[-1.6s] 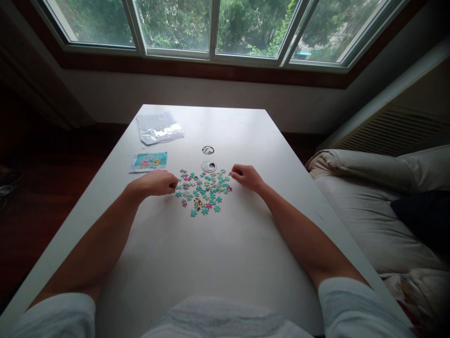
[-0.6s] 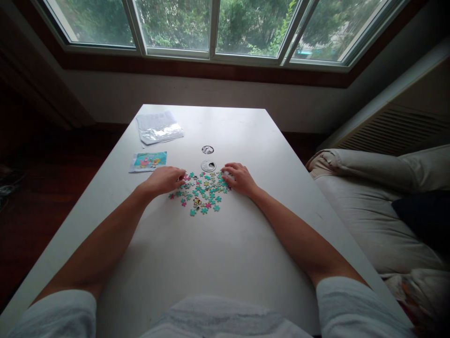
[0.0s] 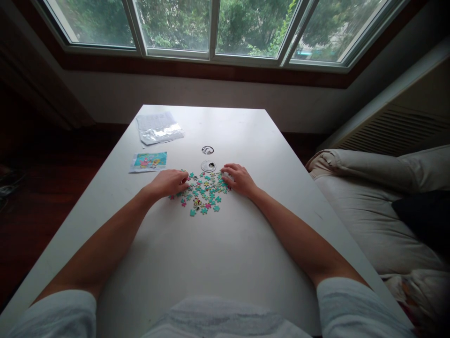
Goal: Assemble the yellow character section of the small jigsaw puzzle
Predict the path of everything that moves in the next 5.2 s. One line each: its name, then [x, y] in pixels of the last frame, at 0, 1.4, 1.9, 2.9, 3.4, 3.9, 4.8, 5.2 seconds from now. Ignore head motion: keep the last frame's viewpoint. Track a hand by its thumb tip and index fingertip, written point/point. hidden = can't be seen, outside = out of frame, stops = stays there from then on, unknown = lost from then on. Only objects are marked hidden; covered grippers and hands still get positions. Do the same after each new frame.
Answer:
pile of loose turquoise jigsaw pieces: [204, 189] [204, 190] [205, 190] [203, 182] [204, 178] stops
yellow character jigsaw section: [197, 202] [197, 202] [197, 202] [197, 202] [197, 202] [201, 198] [203, 192] [203, 191]
left hand: [189, 185]/[183, 185] [195, 188]/[193, 181] [199, 188]/[200, 175] [197, 191]/[201, 177] [196, 189]/[203, 183] [201, 200]/[198, 199] [203, 193]/[203, 196] [202, 191]/[201, 195]
right hand: [223, 178]/[220, 171] [213, 191]/[209, 175] [210, 189]/[207, 175] [206, 201]/[203, 196] [205, 197]/[203, 196] [206, 199]/[206, 198] [208, 193]/[206, 191] [207, 194]/[208, 193]

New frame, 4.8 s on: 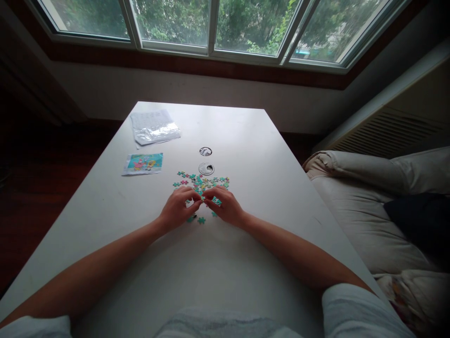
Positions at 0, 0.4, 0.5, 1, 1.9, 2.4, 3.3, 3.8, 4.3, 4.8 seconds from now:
yellow character jigsaw section: [201, 199] [200, 199] [200, 199] [201, 199] [203, 209] stops
left hand: [201, 201]/[200, 203] [200, 199]/[198, 202] [200, 199]/[198, 201] [201, 200]/[199, 202] [196, 207]/[191, 210] [199, 243]/[200, 230] [203, 229]/[206, 214] [204, 230]/[207, 213] [205, 233]/[208, 218] [204, 228]/[207, 213]
right hand: [206, 201]/[204, 199] [205, 201]/[205, 200] [204, 201]/[207, 203] [204, 200]/[207, 203] [212, 190]/[212, 192] [227, 176]/[225, 178] [229, 175]/[227, 177] [224, 191]/[223, 192] [222, 194]/[221, 194] [219, 196]/[216, 193]

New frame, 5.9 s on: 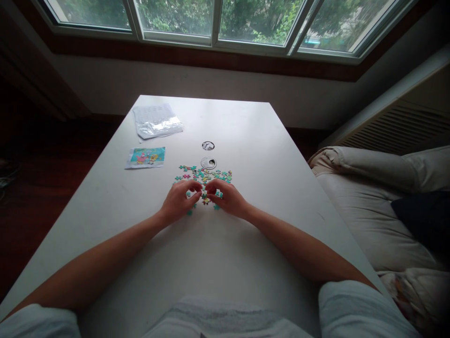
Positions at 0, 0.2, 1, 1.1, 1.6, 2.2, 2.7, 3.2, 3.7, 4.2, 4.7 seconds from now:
left hand: [200, 193]/[201, 191] [201, 195]/[202, 194] [199, 194]/[201, 194] [199, 194]/[201, 194] [198, 195]/[200, 196] [201, 203]/[205, 202] [201, 203]/[204, 204] [201, 201]/[200, 203] stops
right hand: [209, 196]/[207, 193] [209, 195]/[208, 193] [208, 200]/[208, 195] [208, 201]/[208, 196] [207, 200]/[208, 195] [208, 200]/[207, 195] [212, 185]/[207, 184] [205, 180]/[201, 179] stops

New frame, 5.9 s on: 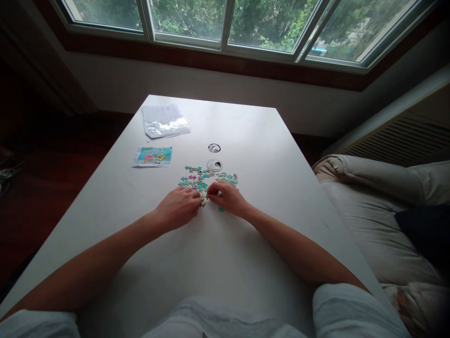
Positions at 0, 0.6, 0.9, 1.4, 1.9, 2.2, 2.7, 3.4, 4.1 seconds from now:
small yellow jigsaw piece: hidden hidden hidden hidden hidden [214, 185] [215, 186] [205, 191] [209, 189]
left hand: [196, 206]/[198, 207] [195, 208]/[199, 208] [195, 207]/[200, 208] [196, 213]/[202, 209] [199, 213]/[206, 205] [199, 213]/[207, 205] [194, 198]/[200, 193] [200, 192]/[200, 192] [198, 197]/[200, 196]
right hand: [210, 196]/[209, 196] [207, 195]/[208, 197] [206, 196]/[207, 197] [227, 175]/[225, 177] [226, 177]/[224, 177] [217, 186]/[214, 185] [216, 188]/[214, 187] [207, 194]/[205, 190] [212, 190]/[210, 190]

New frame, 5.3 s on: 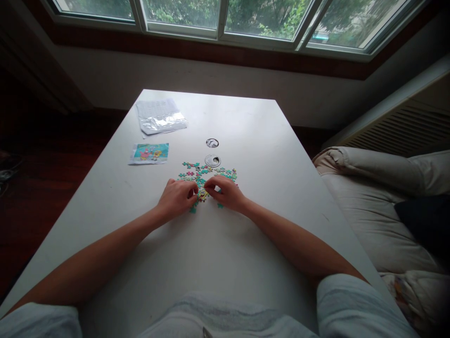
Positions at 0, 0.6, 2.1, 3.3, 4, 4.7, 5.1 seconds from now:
left hand: [195, 195]/[196, 196] [196, 199]/[196, 199] [193, 203]/[201, 207] [195, 207]/[195, 184] [192, 193]/[192, 170] [200, 176]/[201, 161] [195, 187]/[200, 164]
right hand: [208, 190]/[206, 191] [205, 199]/[204, 194] [206, 198]/[205, 193] [216, 187]/[212, 176] [218, 186]/[222, 168] [215, 183]/[216, 165] [229, 173]/[223, 169]

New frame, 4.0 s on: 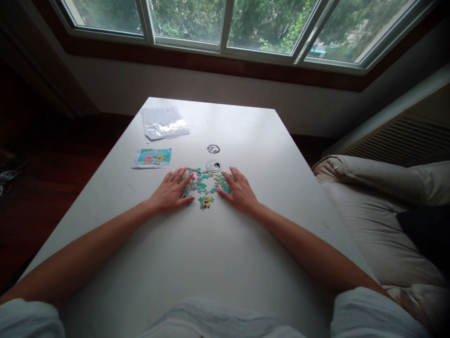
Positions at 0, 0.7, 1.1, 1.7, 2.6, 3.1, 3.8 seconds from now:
left hand: [193, 197]/[194, 175] [202, 181]/[203, 166] [196, 191]/[202, 170] [196, 181]/[200, 171] [192, 176]/[201, 169] [178, 166]/[187, 163] [185, 171]/[188, 172]
right hand: [219, 191]/[223, 173] [216, 188]/[217, 171] [230, 179]/[224, 174] [237, 175]/[232, 172] [243, 172]/[237, 171] [239, 174]/[234, 173] [237, 175]/[233, 174]

